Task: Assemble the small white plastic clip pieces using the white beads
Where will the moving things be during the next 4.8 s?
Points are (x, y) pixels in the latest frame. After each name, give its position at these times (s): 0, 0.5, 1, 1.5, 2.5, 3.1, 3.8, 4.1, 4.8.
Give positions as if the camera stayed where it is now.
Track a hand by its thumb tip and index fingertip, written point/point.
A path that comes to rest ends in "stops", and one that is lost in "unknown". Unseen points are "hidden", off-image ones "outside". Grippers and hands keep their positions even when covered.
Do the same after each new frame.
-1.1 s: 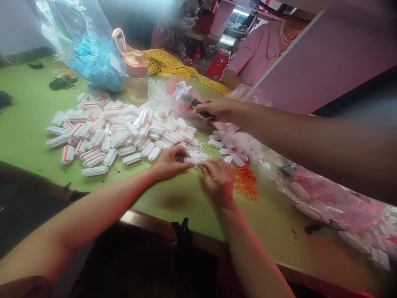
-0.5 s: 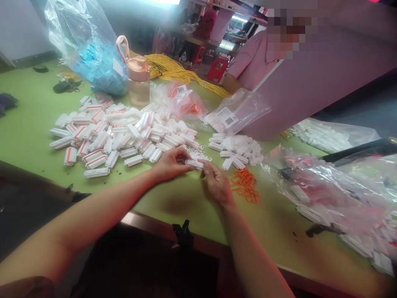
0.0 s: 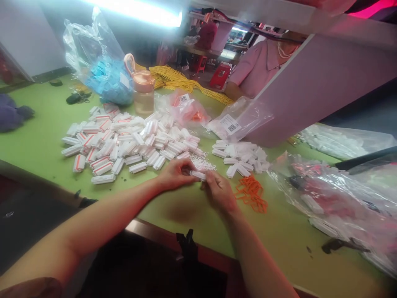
white plastic clip piece: (198, 175) (199, 176) (198, 174) (156, 117) hidden hidden hidden hidden hidden
white plastic clip piece: hidden hidden hidden hidden hidden (204, 171) (200, 171) (193, 168) (192, 171)
left hand: (200, 180)/(194, 174) (202, 175)/(198, 175) (201, 172)/(199, 168) (159, 117)/(160, 117) (230, 162)/(231, 165) (204, 175)/(201, 166) (196, 178)/(198, 164) (195, 175)/(194, 166) (195, 178)/(192, 169)
right hand: (204, 172)/(201, 181) (200, 174)/(198, 172) (200, 172)/(198, 167) (200, 174)/(195, 167) (239, 171)/(232, 185) (209, 171)/(203, 164) (203, 177)/(203, 168) (218, 169)/(209, 169) (210, 173)/(209, 175)

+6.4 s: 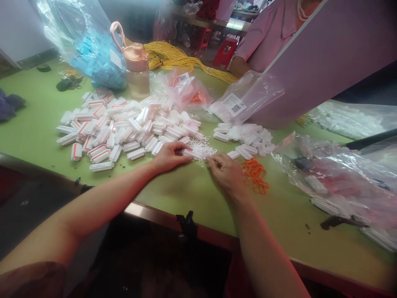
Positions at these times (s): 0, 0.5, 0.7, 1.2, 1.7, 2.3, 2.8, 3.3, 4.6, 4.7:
white plastic clip piece: (190, 153) (190, 152) (191, 153) (193, 159) (193, 159) (192, 159) (192, 159) (191, 153) (185, 139) (187, 142)
left hand: (194, 159)/(191, 152) (194, 158)/(191, 152) (194, 159)/(191, 153) (196, 166)/(195, 158) (197, 167)/(195, 159) (197, 167)/(195, 158) (197, 166)/(195, 159) (195, 159)/(192, 152) (188, 145)/(186, 138) (190, 148)/(187, 140)
right hand: (206, 159)/(205, 165) (205, 169)/(206, 173) (205, 166)/(204, 169) (204, 161)/(202, 163) (203, 160)/(202, 163) (203, 161)/(199, 163) (203, 161)/(198, 164) (203, 160)/(196, 154) (201, 173)/(197, 161) (215, 171)/(208, 161)

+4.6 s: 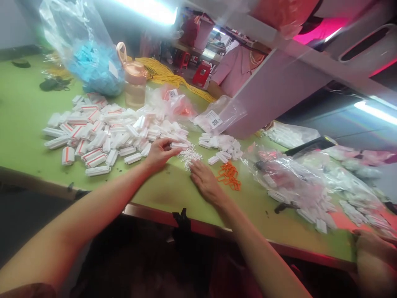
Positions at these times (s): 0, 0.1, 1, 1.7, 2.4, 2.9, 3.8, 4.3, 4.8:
white plastic clip piece: (179, 146) (181, 148) (184, 158) (184, 157) (186, 163) (186, 163) (188, 163) (184, 157) (184, 157)
left hand: (183, 150)/(179, 145) (184, 153)/(180, 146) (188, 163)/(185, 158) (189, 160)/(185, 156) (189, 168)/(187, 162) (188, 168)/(187, 162) (189, 169)/(189, 162) (188, 161)/(184, 156) (187, 162)/(184, 156)
right hand: (192, 175)/(186, 165) (203, 172)/(196, 165) (200, 160)/(200, 164) (196, 157)/(196, 160) (194, 160)/(194, 163) (193, 162)/(193, 165) (196, 160)/(192, 166) (196, 171)/(195, 175) (200, 167)/(198, 170)

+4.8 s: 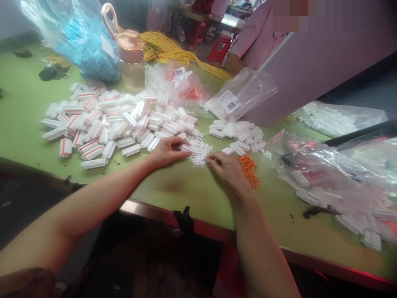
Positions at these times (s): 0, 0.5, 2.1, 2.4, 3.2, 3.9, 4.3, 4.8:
white plastic clip piece: (189, 148) (189, 149) (192, 157) (189, 153) (188, 149) (191, 158) (191, 159) (189, 149)
left hand: (191, 155)/(189, 147) (192, 155)/(189, 148) (193, 165)/(194, 155) (191, 159)/(191, 153) (192, 155)/(190, 148) (195, 166)/(193, 157) (194, 168)/(192, 159) (192, 157)/(188, 148)
right hand: (208, 160)/(206, 164) (204, 166)/(204, 170) (204, 154)/(199, 157) (196, 158)/(192, 156) (200, 158)/(199, 162) (198, 157)/(199, 161) (195, 159)/(195, 162) (198, 167)/(200, 170)

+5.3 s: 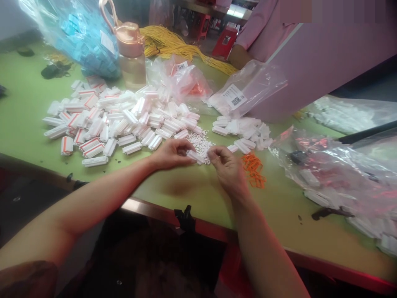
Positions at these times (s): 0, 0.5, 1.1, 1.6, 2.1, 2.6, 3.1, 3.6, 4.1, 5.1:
white plastic clip piece: (194, 156) (194, 157) (192, 148) (190, 146) (192, 151) (195, 159) (192, 155) (189, 142) (194, 153) (196, 157)
left hand: (195, 162)/(194, 153) (197, 166)/(196, 156) (194, 155)/(190, 146) (193, 153)/(188, 144) (195, 158)/(192, 149) (198, 168)/(196, 158) (197, 162)/(192, 153) (194, 150)/(185, 141) (196, 160)/(191, 150) (198, 165)/(193, 155)
right hand: (208, 151)/(208, 157) (201, 153)/(202, 159) (203, 157)/(204, 162) (202, 162)/(203, 167) (207, 156)/(206, 159) (200, 157)/(202, 160) (200, 158)/(194, 155) (198, 162)/(198, 164) (206, 153)/(205, 156) (203, 153)/(198, 157)

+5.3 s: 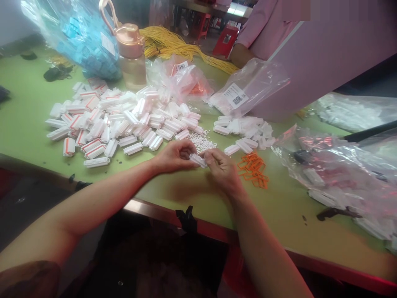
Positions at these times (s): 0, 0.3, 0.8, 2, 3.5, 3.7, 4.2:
white plastic clip piece: (198, 160) (196, 161) (197, 162) (189, 144) (194, 156) (190, 154) (187, 150)
left hand: (200, 167)/(194, 156) (200, 169)/(194, 158) (200, 170)/(195, 159) (193, 151)/(184, 142) (198, 162)/(190, 153) (196, 160)/(189, 153) (195, 158)/(184, 148)
right hand: (204, 153)/(200, 159) (200, 154)/(202, 162) (201, 153)/(202, 161) (203, 162)/(203, 166) (203, 157)/(196, 152) (198, 160)/(192, 152) (205, 154)/(200, 154)

